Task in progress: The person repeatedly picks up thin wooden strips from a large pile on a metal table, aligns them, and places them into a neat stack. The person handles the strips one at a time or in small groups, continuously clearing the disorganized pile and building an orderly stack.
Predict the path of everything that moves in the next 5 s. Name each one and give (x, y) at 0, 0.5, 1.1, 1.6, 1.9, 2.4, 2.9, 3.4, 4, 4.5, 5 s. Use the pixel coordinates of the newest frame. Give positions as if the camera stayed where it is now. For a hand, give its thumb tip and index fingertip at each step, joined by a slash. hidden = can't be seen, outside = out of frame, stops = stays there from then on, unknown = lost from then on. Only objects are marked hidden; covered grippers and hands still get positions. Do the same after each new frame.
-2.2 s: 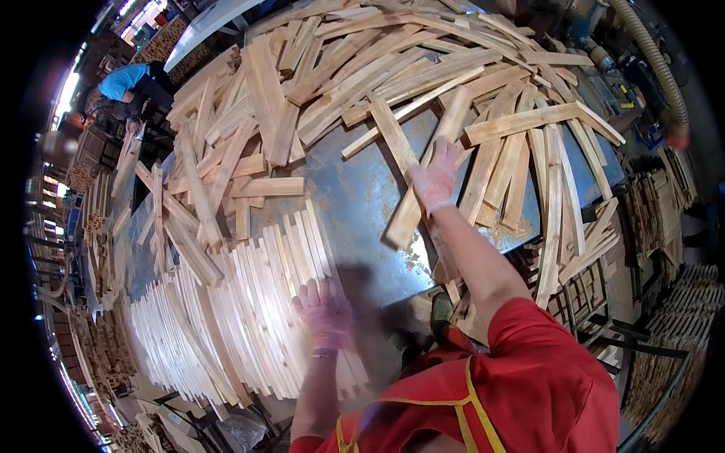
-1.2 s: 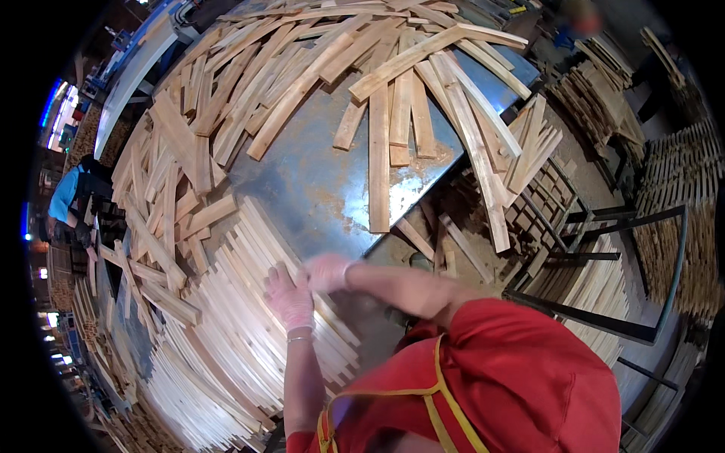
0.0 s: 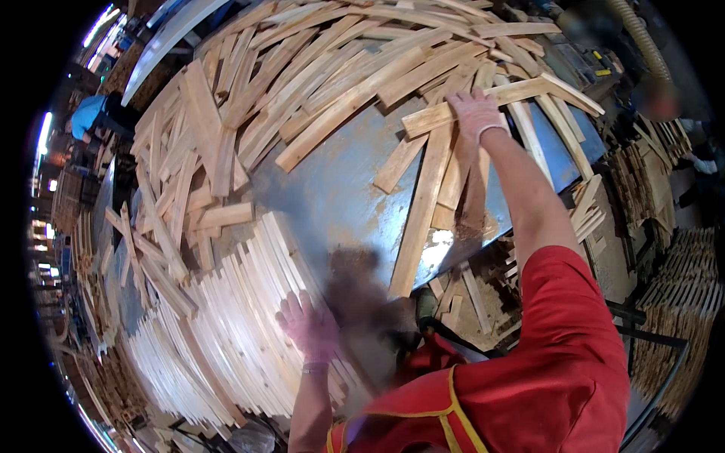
long tan wooden strip: (423, 206) (423, 206) (414, 219) (328, 307) hidden hidden hidden hidden hidden hidden hidden
flat light wooden strip: (476, 104) (418, 162) (319, 287) hidden hidden hidden hidden hidden hidden hidden hidden
whitish wooden strip: (529, 138) (529, 138) (529, 138) (529, 138) (532, 165) (370, 281) (332, 276) hidden hidden hidden hidden
brown wooden strip: (540, 197) (540, 197) (540, 197) (540, 197) (540, 197) (540, 197) (540, 200) (428, 400) (583, 292) (565, 222) hidden
long cream wooden strip: (517, 208) (517, 208) (517, 208) (517, 208) (517, 208) (517, 208) (517, 208) (517, 208) (517, 208) (517, 208) (489, 231)
yellowish wooden strip: (459, 159) (459, 159) (459, 159) (459, 159) (459, 159) (459, 159) (459, 159) (459, 159) (459, 159) (459, 159) (440, 228)
left hand: (321, 310)/(302, 292) (326, 313)/(302, 290) (333, 314)/(308, 290) (323, 306)/(300, 292) (329, 308)/(298, 291) (331, 308)/(303, 292) (358, 303)/(332, 278) (403, 321)/(387, 283) (415, 300)/(419, 263) (450, 257)/(443, 218) (449, 316)/(438, 279)
right hand: (457, 111)/(449, 93) (419, 208)/(425, 182) (383, 238)/(386, 211) (344, 332)/(328, 307) (505, 159)/(513, 147) (375, 301)/(375, 280) (528, 192)/(538, 185) (422, 361)/(423, 327) (567, 298)/(568, 296) (538, 254)/(550, 240) (482, 278)/(480, 248)

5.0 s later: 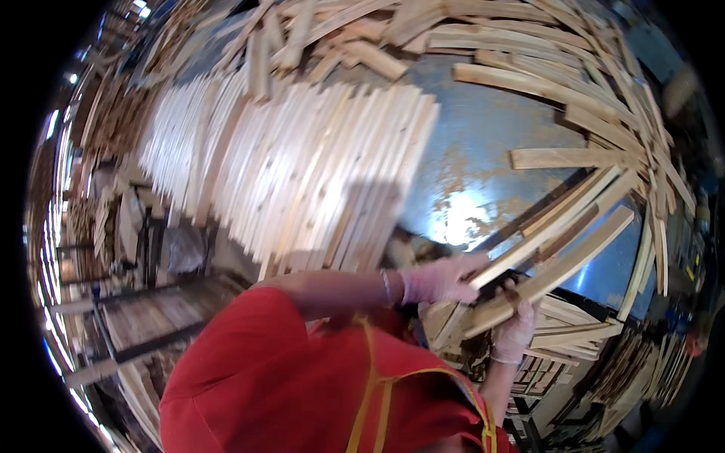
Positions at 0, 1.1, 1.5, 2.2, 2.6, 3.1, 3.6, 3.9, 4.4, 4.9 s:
long cream wooden strip: (555, 272) (430, 198) hidden hidden hidden hidden hidden hidden hidden hidden
yellowish wooden strip: (544, 229) (360, 193) hidden hidden hidden hidden hidden hidden hidden hidden
tan wooden strip: hidden hidden (416, 166) (429, 188) (358, 177) hidden hidden hidden hidden hidden
golden wooden strip: hidden hidden (330, 178) (313, 168) (340, 163) (178, 114) (195, 140) hidden hidden hidden
bundle of aligned pale strips: hidden (361, 183) (361, 183) (361, 183) (361, 183) (361, 183) (361, 183) (366, 185) (404, 184) (416, 81)
left hand: (477, 297)/(492, 263) (349, 281)/(355, 255) (299, 270)/(307, 271) (281, 232)/(291, 228) (305, 266)/(296, 223) (178, 184)/(167, 166) (251, 256)/(251, 251) (297, 283)/(312, 286) (362, 171)/(342, 167) (330, 92)/(311, 55)
right hand: (520, 297)/(533, 277) (420, 197)/(442, 183) (420, 188)/(441, 155) (429, 215)/(450, 180) (301, 196)/(323, 173) (269, 188)/(294, 153) (416, 209)/(453, 205) (396, 210)/(430, 202) (438, 164)/(466, 167) (500, 83)/(526, 69)

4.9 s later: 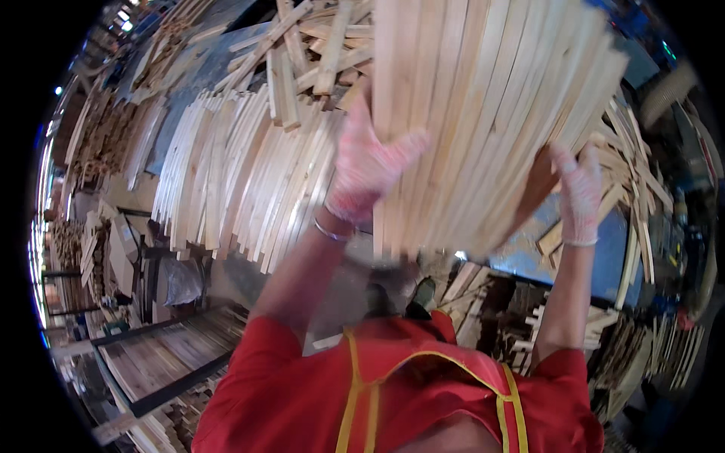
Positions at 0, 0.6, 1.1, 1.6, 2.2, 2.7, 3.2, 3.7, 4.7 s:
bundle of aligned pale strips: (476, 130) (415, 205) (407, 207) (398, 201) (376, 202) (376, 202) (376, 202) (386, 186) (275, 161)
slim tan wooden strip: hidden hidden hidden (358, 207) (358, 175) (193, 165) (186, 178) (181, 187) hidden
left hand: (424, 140)/(395, 96) (349, 208)/(354, 193) (356, 298)/(357, 298) (346, 275)/(353, 268) (370, 222)/(372, 202) (209, 223)/(201, 212) (194, 224)/(181, 205) (415, 248)/(416, 254) (277, 224)/(279, 202)
right hand: (550, 142)/(559, 125) (469, 249)/(474, 225) (458, 223)/(472, 199) (451, 229)/(460, 204) (383, 176)/(398, 167) (392, 191)/(405, 164) (429, 229)/(449, 221) (431, 205)/(443, 218) (279, 177)/(295, 191)

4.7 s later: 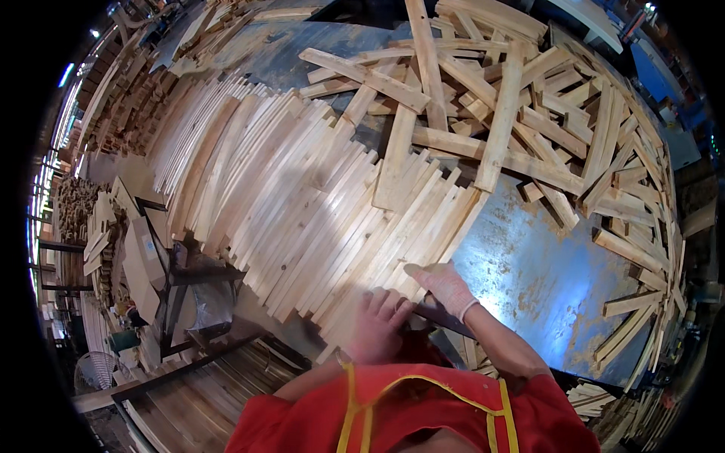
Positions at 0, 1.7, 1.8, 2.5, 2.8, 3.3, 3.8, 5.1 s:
broad pale wooden strip: (501, 116) (450, 42) (421, 40) (423, 126) (474, 273) (456, 272) hidden hidden
broad light wooden strip: hidden hidden hidden (598, 141) (598, 141) (598, 141) (605, 140) (471, 285)
left hand: (400, 325)/(411, 305) (382, 260)/(370, 235) (383, 261)/(371, 236) (379, 256)/(367, 231) (399, 257)/(389, 229) (445, 293)/(453, 264) (449, 293)/(454, 268) (455, 332)/(453, 312)
right hand: (412, 272)/(418, 284) (472, 128)/(481, 95) (446, 120)/(449, 85) (487, 234)/(496, 192) (422, 357)/(425, 346) (581, 208)/(582, 205) (586, 169)/(608, 166) (442, 346)/(462, 322)

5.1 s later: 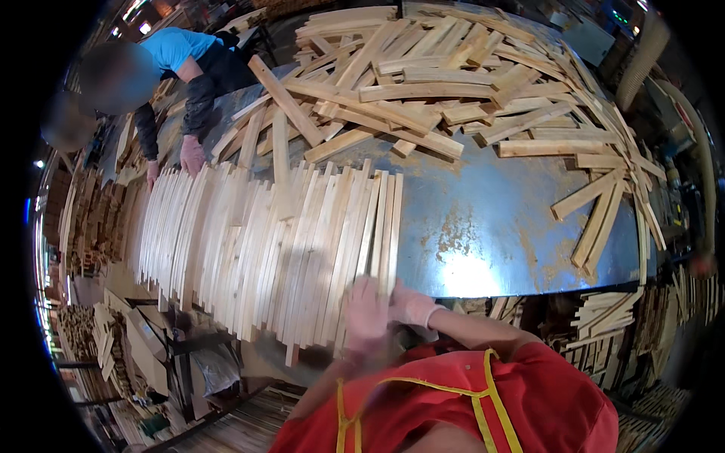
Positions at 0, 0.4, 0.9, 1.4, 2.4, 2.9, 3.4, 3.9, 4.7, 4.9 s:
long golden wooden strip: (360, 104) (354, 103) (397, 133) (494, 207) (471, 183) (397, 251) hidden hidden hidden hidden
slim light wooden strip: hidden hidden (430, 119) (465, 260) (395, 239) hidden hidden hidden hidden hidden
pinkish tan wooden strip: (428, 92) (428, 92) (428, 92) (428, 92) (500, 219) (406, 243) hidden hidden hidden hidden
thick tan wooden strip: (397, 129) (397, 129) (397, 129) (397, 129) (397, 129) (397, 129) (371, 126) (452, 232) (406, 258) hidden
long yellowish wooden strip: hidden hidden (375, 116) (375, 116) (375, 116) (375, 116) (375, 116) (375, 116) (415, 265) (412, 259)
left hand: (387, 297)/(376, 280) (389, 272)/(381, 246) (387, 272)/(380, 248) (397, 271)/(382, 244) (390, 281)/(388, 253) (414, 275)/(403, 245) (407, 282)/(407, 255) (409, 273)/(406, 248) (419, 271)/(405, 243) (414, 270)/(407, 243)
right hand: (383, 315)/(403, 290) (407, 141)/(415, 127) (476, 181)/(474, 150) (473, 316)/(480, 311) (486, 223)/(495, 190) (406, 274)/(407, 258) (426, 166)/(426, 140) (439, 294)/(446, 277) (426, 280)/(427, 266) (513, 160)/(509, 166)

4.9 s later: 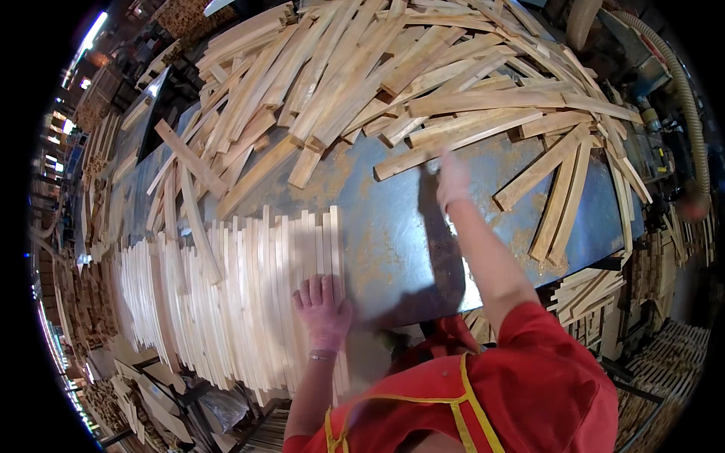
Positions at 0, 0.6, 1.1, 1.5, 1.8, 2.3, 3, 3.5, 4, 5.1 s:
smooth beige wooden strip: (485, 102) (483, 252) (345, 284) (345, 284) hidden hidden hidden hidden hidden hidden
knotty tan wooden strip: (459, 140) (459, 140) (459, 140) (432, 258) (349, 275) (349, 275) hidden hidden hidden hidden
thick yellowish wooden strip: hidden (542, 113) (542, 113) (542, 113) (542, 113) (471, 127) (358, 285) (346, 280) hidden hidden
wide beige wooden strip: hidden hidden hidden hidden hidden hidden (543, 217) (538, 215) (609, 269) (612, 278)
left hand: (343, 303)/(327, 280) (343, 301)/(326, 276) (360, 321)/(343, 293) (358, 309)/(342, 287) (359, 292)/(345, 266) (355, 297)/(348, 273) (371, 286)/(353, 256) (357, 292)/(351, 265) (346, 288)/(337, 259) (341, 296)/(336, 267)
right hand: (436, 150)/(435, 157) (473, 240)/(473, 233) (369, 269)/(380, 261) (417, 281)/(441, 251) (404, 238)/(402, 221) (494, 134)/(484, 108) (373, 340)/(377, 326) (523, 238)/(515, 219) (603, 272)/(619, 261) (599, 226)/(607, 215)

